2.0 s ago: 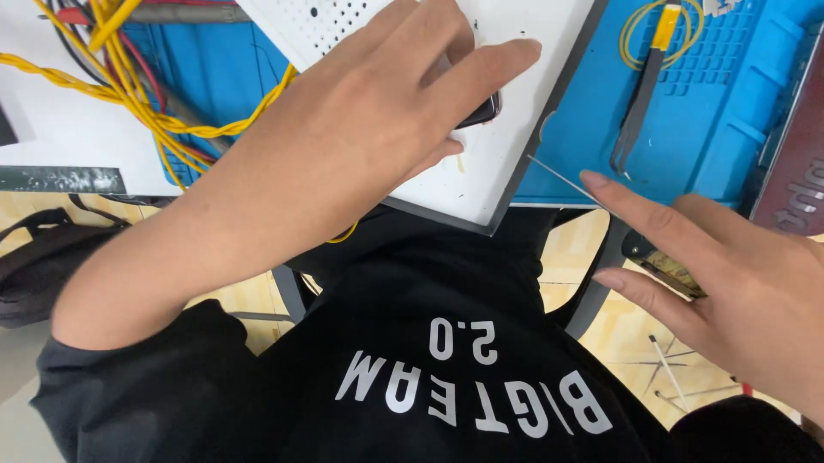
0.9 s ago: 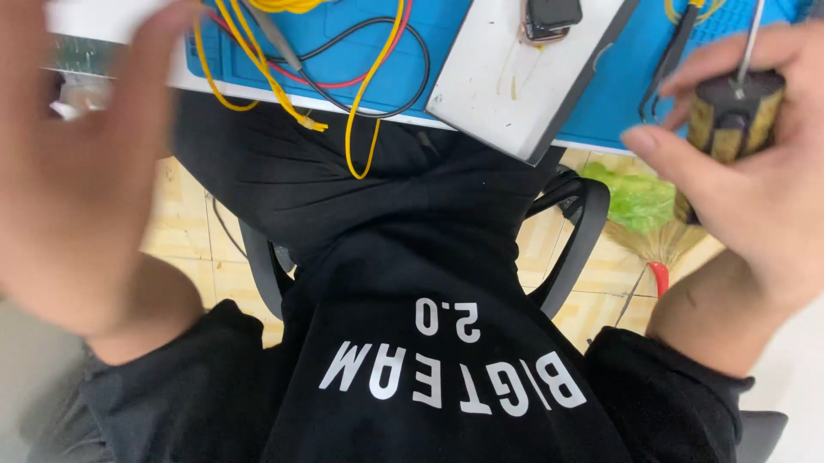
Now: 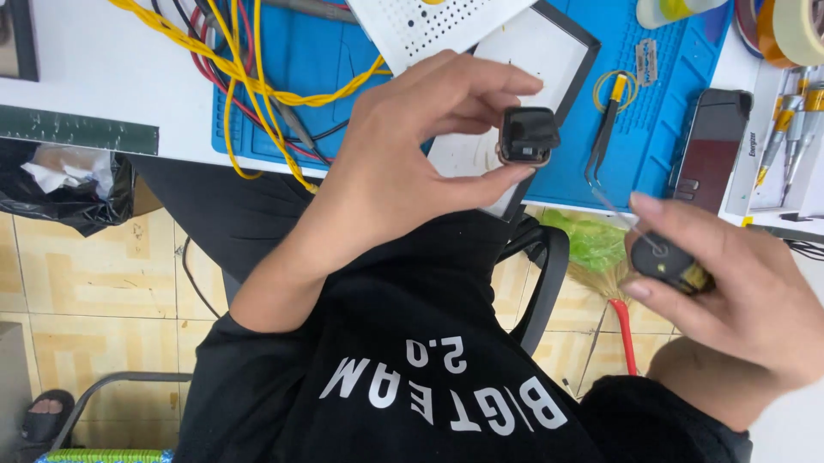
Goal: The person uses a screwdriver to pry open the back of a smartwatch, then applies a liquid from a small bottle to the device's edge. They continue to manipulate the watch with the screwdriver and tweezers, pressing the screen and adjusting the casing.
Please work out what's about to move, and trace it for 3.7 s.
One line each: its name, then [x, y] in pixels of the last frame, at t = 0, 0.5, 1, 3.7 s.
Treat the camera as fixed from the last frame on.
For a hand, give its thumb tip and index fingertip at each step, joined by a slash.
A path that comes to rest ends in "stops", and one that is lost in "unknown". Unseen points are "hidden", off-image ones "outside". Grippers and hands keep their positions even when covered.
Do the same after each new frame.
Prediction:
smartwatch with rose-gold case: [529, 135] [506, 143] [509, 157] [504, 181]
screwdriver with black and yellow handle: [663, 257] [659, 233] [644, 233] hidden
left hand: [527, 171]/[533, 93] [490, 172]/[490, 91] [492, 187]/[440, 128] [506, 214]/[486, 134]
right hand: [630, 287]/[632, 197] [624, 281]/[579, 195] [608, 288]/[562, 189] unknown

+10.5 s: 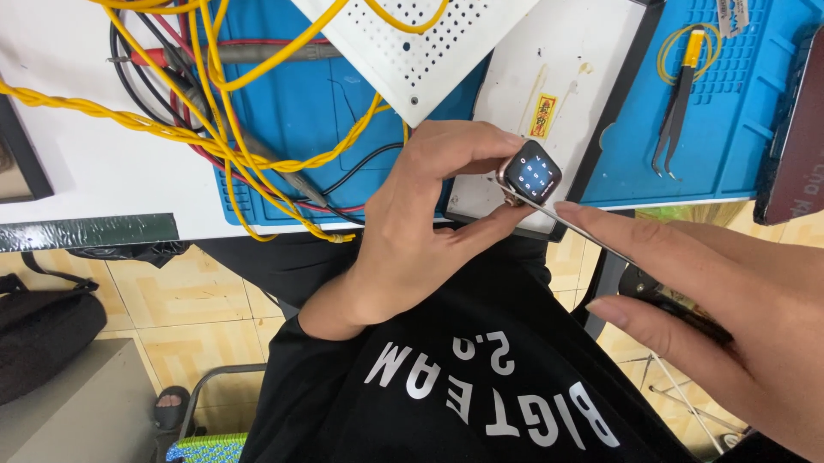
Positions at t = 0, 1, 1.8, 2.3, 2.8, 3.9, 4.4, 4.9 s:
smartwatch with rose-gold case: [529, 174] [531, 171] [528, 172] [528, 172] [528, 172] [613, 253] [618, 316] [617, 319]
screwdriver with black and yellow handle: [640, 283] [675, 311] [564, 413] [668, 372] hidden [747, 246] [717, 284] [725, 292]
left hand: [529, 205]/[503, 144] [521, 202]/[545, 128] [479, 430]/[478, 460] [284, 377]/[268, 360] [159, 287]/[182, 314] [641, 273]/[668, 229] [647, 343]/[669, 310] [652, 354]/[664, 315]
right hand: [605, 312]/[564, 193] [653, 339]/[596, 259] [550, 432]/[499, 417] [680, 390]/[644, 340] unknown

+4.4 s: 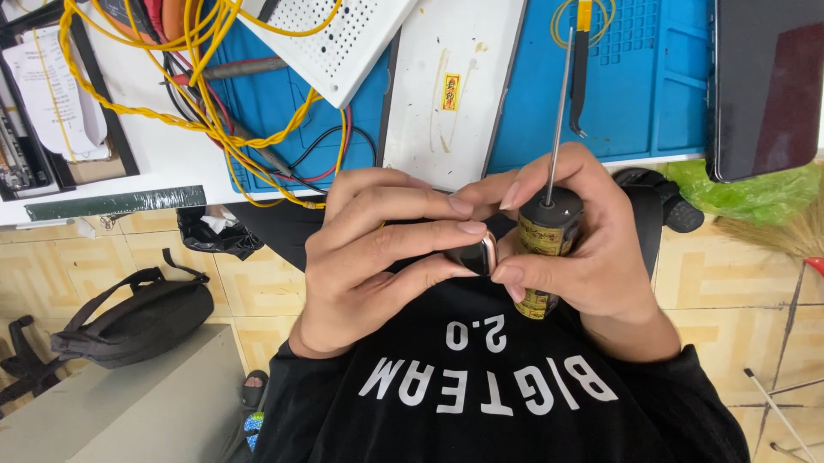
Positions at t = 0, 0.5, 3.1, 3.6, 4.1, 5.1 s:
smartwatch with rose-gold case: [476, 252] [471, 253] [437, 145] [439, 150] stops
left hand: [468, 262]/[472, 229] [472, 271]/[462, 231] [447, 158]/[440, 119] [449, 154]/[440, 121] [454, 148]/[437, 116] [454, 150]/[434, 125]
right hand: [497, 271]/[517, 204] [489, 267]/[511, 211] outside unknown

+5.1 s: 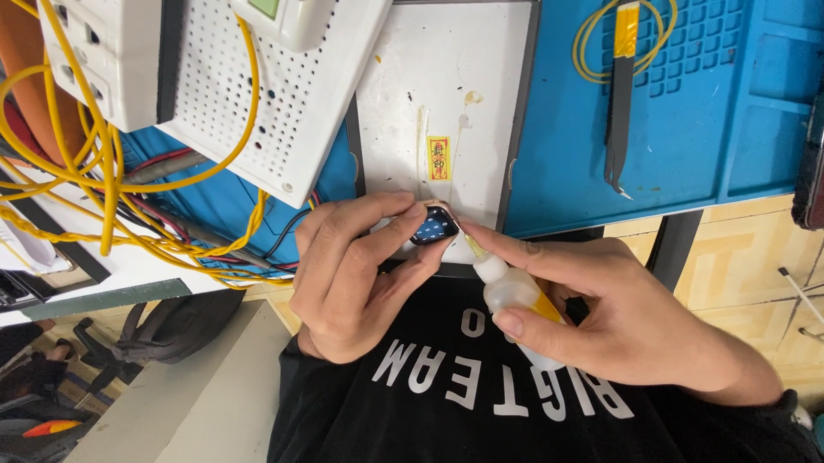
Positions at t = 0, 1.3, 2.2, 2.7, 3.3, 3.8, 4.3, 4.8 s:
smartwatch with rose-gold case: [434, 224] [431, 225] [433, 248] [434, 296] [434, 361] [438, 363] [438, 350] [437, 366]
left hand: [447, 233]/[415, 219] [446, 234]/[412, 218] [440, 257]/[431, 231] [459, 295]/[429, 285] [454, 373]/[417, 346] [439, 370]/[408, 352] [441, 357]/[407, 333] [446, 357]/[407, 341]

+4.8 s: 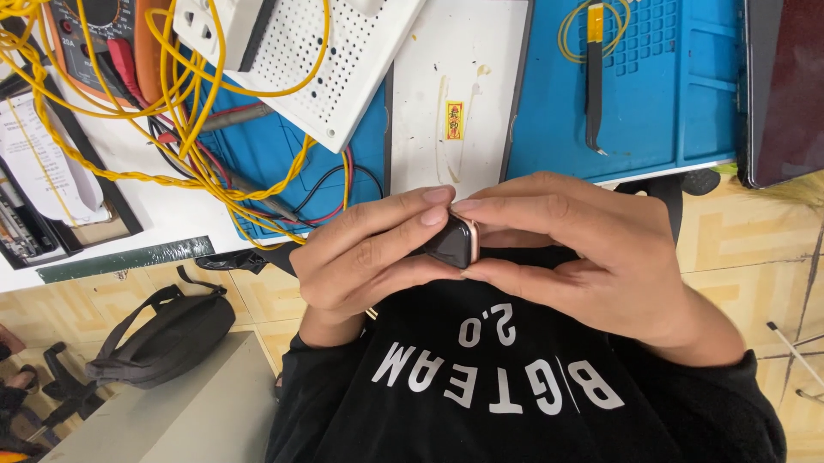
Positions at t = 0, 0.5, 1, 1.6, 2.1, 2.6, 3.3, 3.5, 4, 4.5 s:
smartwatch with rose-gold case: [455, 242] [462, 237] [463, 236] [456, 214] [451, 161] [450, 124] [451, 122] [453, 121] [457, 113] [456, 114]
screwdriver with black and yellow handle: hidden hidden hidden hidden hidden hidden [557, 201] [557, 209] [552, 211] [554, 219]
left hand: [460, 249]/[433, 208] [454, 255]/[450, 206] [453, 250]/[445, 199] [456, 236]/[443, 189] [451, 172]/[451, 142] [448, 150]/[449, 103] [447, 136]/[455, 98] [446, 135]/[456, 100] [444, 120]/[460, 98] [439, 112]/[461, 100]
right hand: [466, 269]/[470, 207] [467, 269]/[470, 205] [465, 265]/[469, 206] [461, 252]/[454, 179] unknown

